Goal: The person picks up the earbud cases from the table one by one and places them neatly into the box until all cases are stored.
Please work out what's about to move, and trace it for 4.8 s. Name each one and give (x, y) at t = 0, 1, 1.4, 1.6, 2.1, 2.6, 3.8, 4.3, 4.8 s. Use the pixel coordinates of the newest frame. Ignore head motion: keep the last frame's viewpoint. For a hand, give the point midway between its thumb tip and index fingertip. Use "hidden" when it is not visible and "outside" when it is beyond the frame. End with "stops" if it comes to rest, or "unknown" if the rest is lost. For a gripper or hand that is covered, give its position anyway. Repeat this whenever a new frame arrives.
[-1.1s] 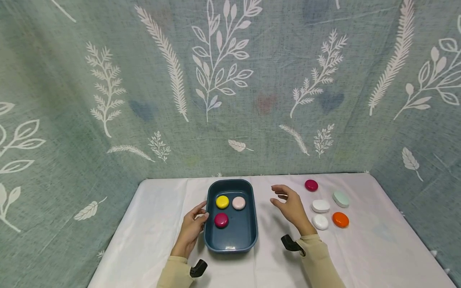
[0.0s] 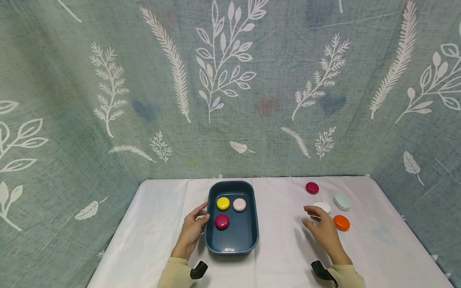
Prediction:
round white earbud case: hidden (321, 224) (321, 224) (321, 224) (321, 225) (315, 223) (286, 215) (276, 211) (266, 208)
right hand: (299, 215) (317, 227) (318, 228) (317, 227) (316, 226) (309, 225) (279, 217) (269, 213) (259, 210)

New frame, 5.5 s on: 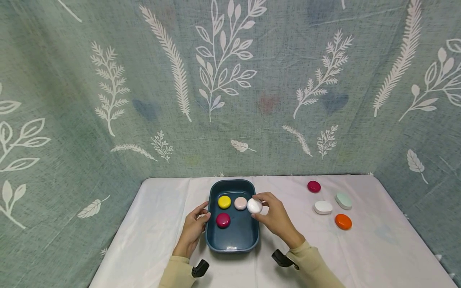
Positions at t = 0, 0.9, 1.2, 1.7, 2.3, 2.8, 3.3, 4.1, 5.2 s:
round white earbud case: (254, 206) (242, 203) (240, 203) (237, 208) (235, 209) (235, 211) (243, 218) stops
right hand: (247, 207) (235, 205) (232, 206) (229, 210) (228, 212) (228, 214) (232, 210) (264, 201) (300, 213)

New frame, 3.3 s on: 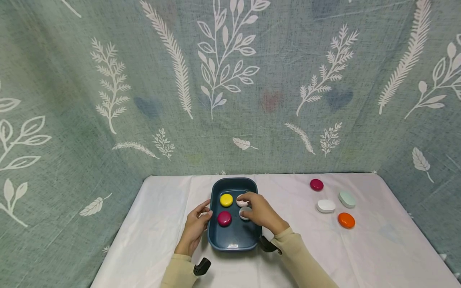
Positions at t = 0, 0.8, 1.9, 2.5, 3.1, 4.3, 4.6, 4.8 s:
right hand: (234, 208) (266, 200) (303, 211) (322, 214) (339, 215) (342, 220) stops

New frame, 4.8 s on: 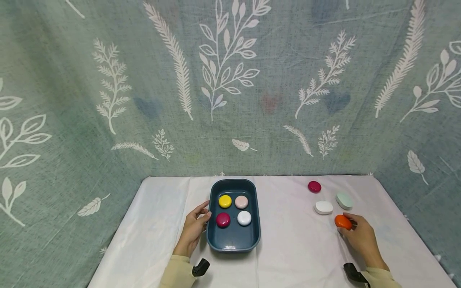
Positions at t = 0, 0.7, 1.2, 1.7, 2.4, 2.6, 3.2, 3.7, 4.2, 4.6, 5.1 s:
round orange earbud case: (343, 222) (335, 215) (318, 212) (300, 210) (279, 210) (273, 210) (260, 209) (251, 209) (244, 210) (239, 212) (233, 214)
right hand: (339, 222) (330, 217) (312, 214) (294, 212) (273, 211) (266, 211) (253, 210) (244, 210) (236, 212) (231, 214) (225, 217)

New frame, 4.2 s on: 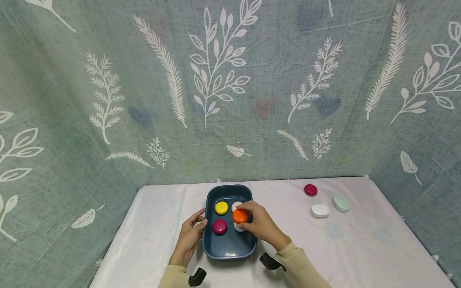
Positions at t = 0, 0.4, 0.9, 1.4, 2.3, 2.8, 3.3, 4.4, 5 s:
round orange earbud case: (240, 216) (234, 218) (229, 220) (226, 219) (219, 232) (218, 243) stops
right hand: (232, 218) (227, 220) (221, 223) (219, 223) (212, 235) (221, 223) (254, 210) (316, 208) (316, 211)

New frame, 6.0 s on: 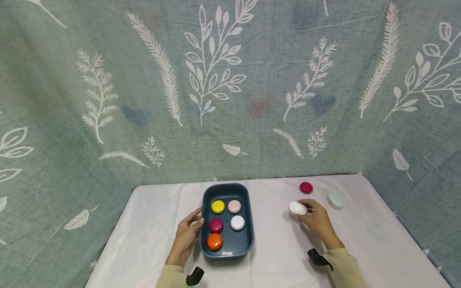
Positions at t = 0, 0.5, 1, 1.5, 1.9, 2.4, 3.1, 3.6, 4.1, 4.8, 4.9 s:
oval white earbud case: (297, 208) (282, 209) (267, 209) (254, 211) (245, 212) (237, 217) (230, 223) (229, 227) (234, 235) stops
right hand: (294, 211) (278, 212) (262, 211) (250, 214) (240, 215) (232, 220) (226, 228) (225, 231) (224, 230) (241, 214) (247, 212)

